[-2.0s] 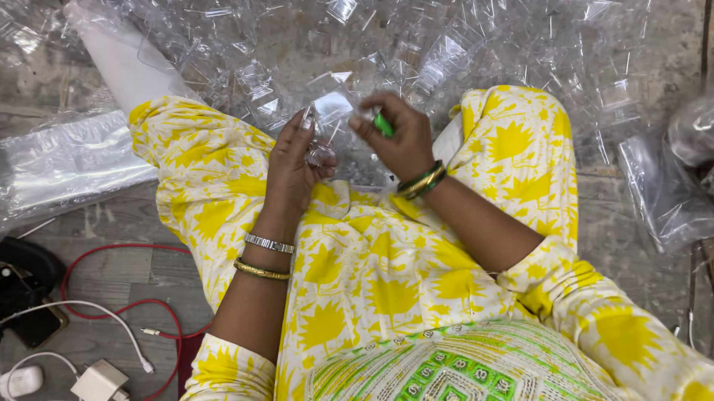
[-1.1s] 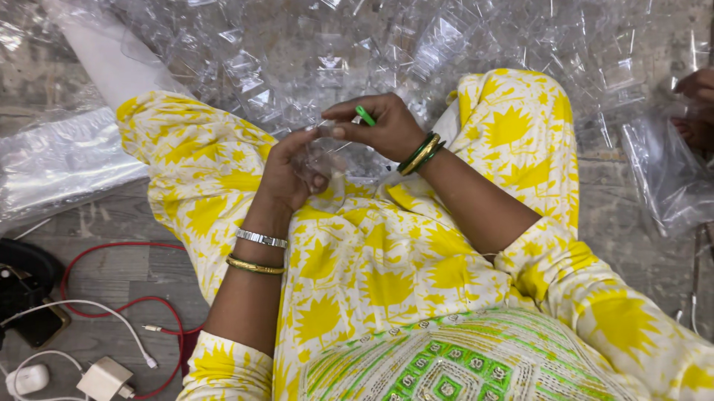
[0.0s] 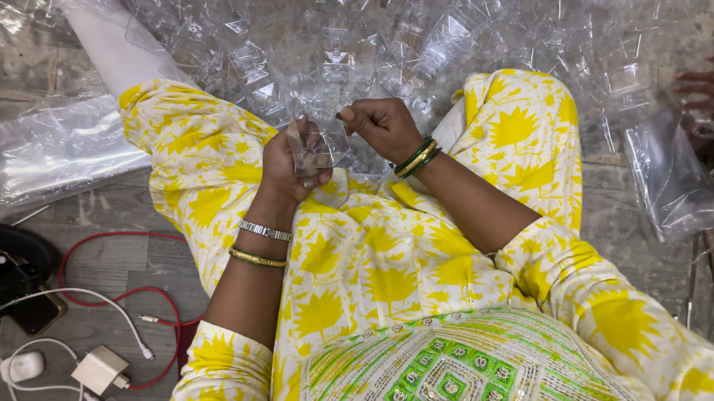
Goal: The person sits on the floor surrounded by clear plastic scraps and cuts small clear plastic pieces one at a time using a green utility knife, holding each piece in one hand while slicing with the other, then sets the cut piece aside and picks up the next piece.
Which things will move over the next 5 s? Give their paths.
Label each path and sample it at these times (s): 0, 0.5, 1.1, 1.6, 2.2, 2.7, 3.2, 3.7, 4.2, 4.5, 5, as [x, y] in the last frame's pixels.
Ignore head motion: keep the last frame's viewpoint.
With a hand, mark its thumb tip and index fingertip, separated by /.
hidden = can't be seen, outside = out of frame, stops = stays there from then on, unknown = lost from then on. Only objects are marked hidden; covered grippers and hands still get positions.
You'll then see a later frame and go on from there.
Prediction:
green utility knife: [348, 119] [359, 116] [353, 123] [360, 116] [376, 104] [332, 157] [383, 101] [354, 103] [381, 103] [366, 111] [341, 144]
small clear plastic piece: [317, 145] [313, 144] [302, 130] [297, 128] [316, 135] [297, 128] [339, 131] [321, 121] [333, 113] [316, 124] [307, 121]
left hand: [297, 115]/[309, 142] [300, 111]/[311, 139] [275, 107]/[288, 123] [269, 105]/[289, 116] [301, 108]/[308, 112] [272, 110]/[288, 114] [301, 105]/[321, 120] [275, 95]/[304, 112] [310, 104]/[313, 101] [279, 94]/[308, 91] [285, 99]/[293, 87]
right hand: [345, 114]/[351, 131] [357, 105]/[361, 126] [347, 106]/[354, 135] [340, 125]/[346, 142] [358, 101]/[355, 105] [337, 142]/[343, 152] [357, 103]/[361, 107] [360, 96]/[359, 129] [346, 121]/[350, 87] [355, 92]/[350, 101] [319, 158]/[352, 153]

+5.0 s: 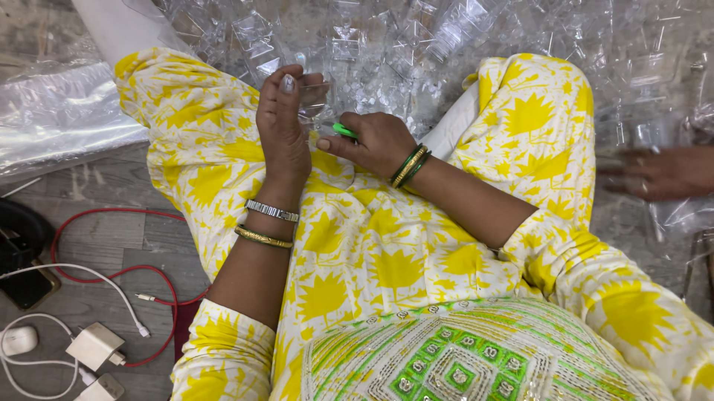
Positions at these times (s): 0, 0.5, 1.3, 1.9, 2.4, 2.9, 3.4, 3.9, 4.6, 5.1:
green utility knife: [345, 131] [342, 131] [347, 126] [341, 144] [370, 141] [378, 136] [395, 118] [385, 98] [377, 131] [389, 116]
small clear plastic piece: [311, 106] [311, 107] [317, 106] [307, 116] [334, 126] [317, 104] [315, 102] [323, 100] [337, 116] [324, 104]
left hand: [289, 81]/[298, 69] [273, 81]/[297, 70] [291, 82]/[301, 65] [265, 87]/[295, 81] [314, 96]/[326, 78] [279, 85]/[297, 65] [269, 83]/[292, 63] [282, 80]/[288, 73] [310, 98]/[333, 79] [299, 85]/[310, 78]
right hand: [322, 146]/[355, 141] [319, 145]/[355, 142] [322, 149]/[356, 142] [324, 164]/[348, 157] [343, 135]/[336, 134] [352, 108]/[352, 133] [363, 95]/[370, 118] [346, 109]/[352, 98] [350, 122]/[347, 132] [356, 103]/[346, 101]

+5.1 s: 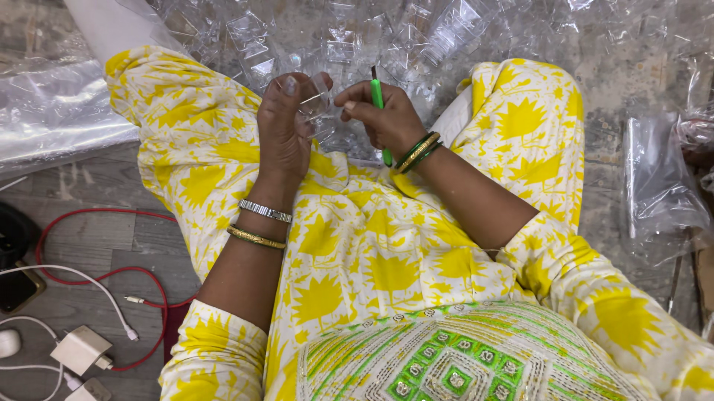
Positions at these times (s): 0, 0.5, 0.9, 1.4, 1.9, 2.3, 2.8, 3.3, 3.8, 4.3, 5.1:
green utility knife: [380, 117] [370, 130] [369, 125] [376, 121] [364, 103] [336, 109] [374, 99] [490, 24] [402, 65] [386, 70] [391, 115]
small clear plastic piece: [316, 104] [318, 110] [317, 105] [316, 107] [306, 94] [305, 96] [329, 106] [473, 18] hidden hidden hidden
small clear plastic piece: hidden hidden hidden hidden hidden hidden hidden hidden [416, 37] [394, 49] [343, 102]
left hand: [291, 84]/[302, 78] [343, 108]/[318, 81] [335, 102]/[315, 83] [317, 94]/[304, 74] [275, 82]/[290, 70] [266, 81]/[289, 74] [307, 90]/[306, 84] [290, 86]/[317, 86] [304, 92]/[317, 89] [306, 95]/[315, 94] [339, 117]/[332, 72]
right hand: [347, 104]/[337, 101] [337, 125]/[337, 119] [338, 124]/[340, 121] [341, 108]/[345, 123] [340, 98]/[343, 108] [317, 114]/[337, 111] [350, 94]/[358, 82] [483, 29]/[485, 5] [413, 66]/[413, 39] [393, 71]/[392, 65] [364, 95]/[370, 114]

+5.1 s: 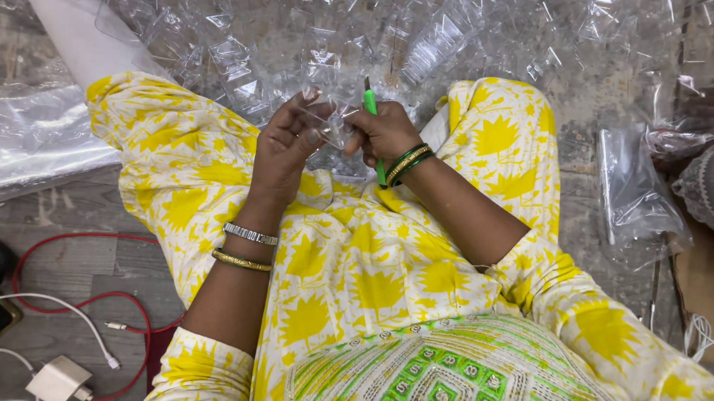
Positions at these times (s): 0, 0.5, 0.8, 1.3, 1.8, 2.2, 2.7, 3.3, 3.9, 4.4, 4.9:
green utility knife: [374, 131] [383, 124] [372, 130] [372, 111] [362, 132] [410, 84] [451, 58] [356, 130] stops
small clear plastic piece: [325, 120] [310, 121] [306, 127] [312, 115] [314, 121] [378, 51] [447, 30] hidden hidden hidden hidden
stack of nested clear plastic pieces: [435, 47] [435, 47] [435, 47] [435, 47] [435, 47] [435, 47] [435, 47] [442, 34] [422, 32] [655, 105] [616, 211]
left hand: [321, 135]/[313, 91] [295, 114]/[293, 100] [296, 115]/[288, 107] [283, 108]/[302, 107] [284, 111]/[288, 117] [275, 111]/[290, 119] [274, 112]/[291, 119] [273, 112]/[289, 117] [281, 115]/[290, 120] [272, 133]/[279, 135] [271, 135]/[276, 135]
right hand: [346, 113]/[352, 130] [349, 106]/[346, 107] [331, 124]/[333, 122] [338, 115]/[341, 111] [343, 128]/[339, 119] [397, 63]/[398, 60] [435, 38]/[467, 13] [400, 67]/[461, 53] [388, 59]/[443, 23] [586, 111]/[650, 97] [579, 210]/[649, 223]

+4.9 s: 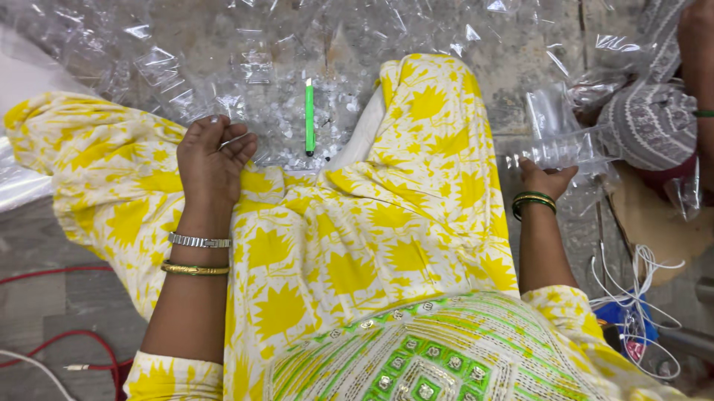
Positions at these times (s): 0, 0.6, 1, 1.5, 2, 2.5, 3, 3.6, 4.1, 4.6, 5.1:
green utility knife: [309, 118] [309, 118] [309, 118] [308, 108] [330, 83] [320, 62] [307, 76] [272, 121] [307, 79] [324, 37] outside
stack of nested clear plastic pieces: [554, 153] [563, 137] stops
small clear plastic piece: hidden hidden hidden hidden [276, 105] [279, 96] [238, 90] [234, 100] [260, 91] [293, 58] outside
left hand: [217, 116]/[222, 116] [242, 116]/[236, 111] [278, 137]/[261, 110] [289, 142]/[277, 105] [269, 99]/[256, 78] [266, 84]/[273, 87] [205, 66]/[239, 72] [208, 84]/[227, 87] [212, 69]/[245, 88] [213, 73]/[244, 81] [204, 65]/[193, 65]
right hand: [521, 153]/[580, 154] [530, 154]/[551, 142] [554, 9]/[553, 7] [297, 85]/[292, 72] [316, 61]/[311, 40] [302, 57]/[300, 55] [300, 42]/[291, 59] [268, 104]/[287, 115] [277, 72]/[275, 69] [304, 36]/[308, 30] outside

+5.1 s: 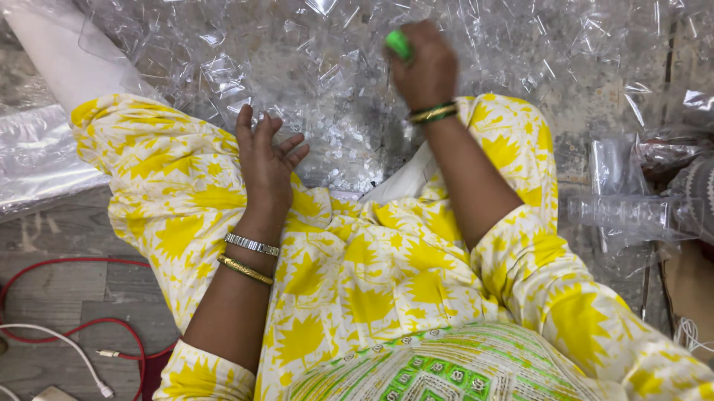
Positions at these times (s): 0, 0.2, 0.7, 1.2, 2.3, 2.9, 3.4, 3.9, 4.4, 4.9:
green utility knife: [398, 45] [339, 84] [338, 85] [372, 109] [376, 138] [381, 149] [374, 151] [361, 161] [333, 155] [331, 165]
small clear plastic piece: hidden [324, 60] [311, 64] [324, 130] [315, 150] [318, 149] [312, 159] [307, 149] [296, 147] [293, 149]
left hand: [264, 119]/[252, 109] [271, 121]/[260, 116] [294, 133]/[284, 112] [286, 129]/[298, 120] [280, 128]/[283, 152] [300, 146]/[285, 130] [281, 130]/[337, 135] [300, 146]/[293, 113] [292, 141]/[278, 113] [295, 148]/[276, 115]
right hand: [384, 42]/[395, 27] [336, 92]/[334, 56] [332, 83]/[326, 48] [347, 126]/[347, 125] [344, 143]/[350, 141] [351, 138]/[348, 137] [342, 153]/[338, 144] [331, 159]/[334, 157] [332, 150]/[346, 161] [308, 186]/[343, 173]

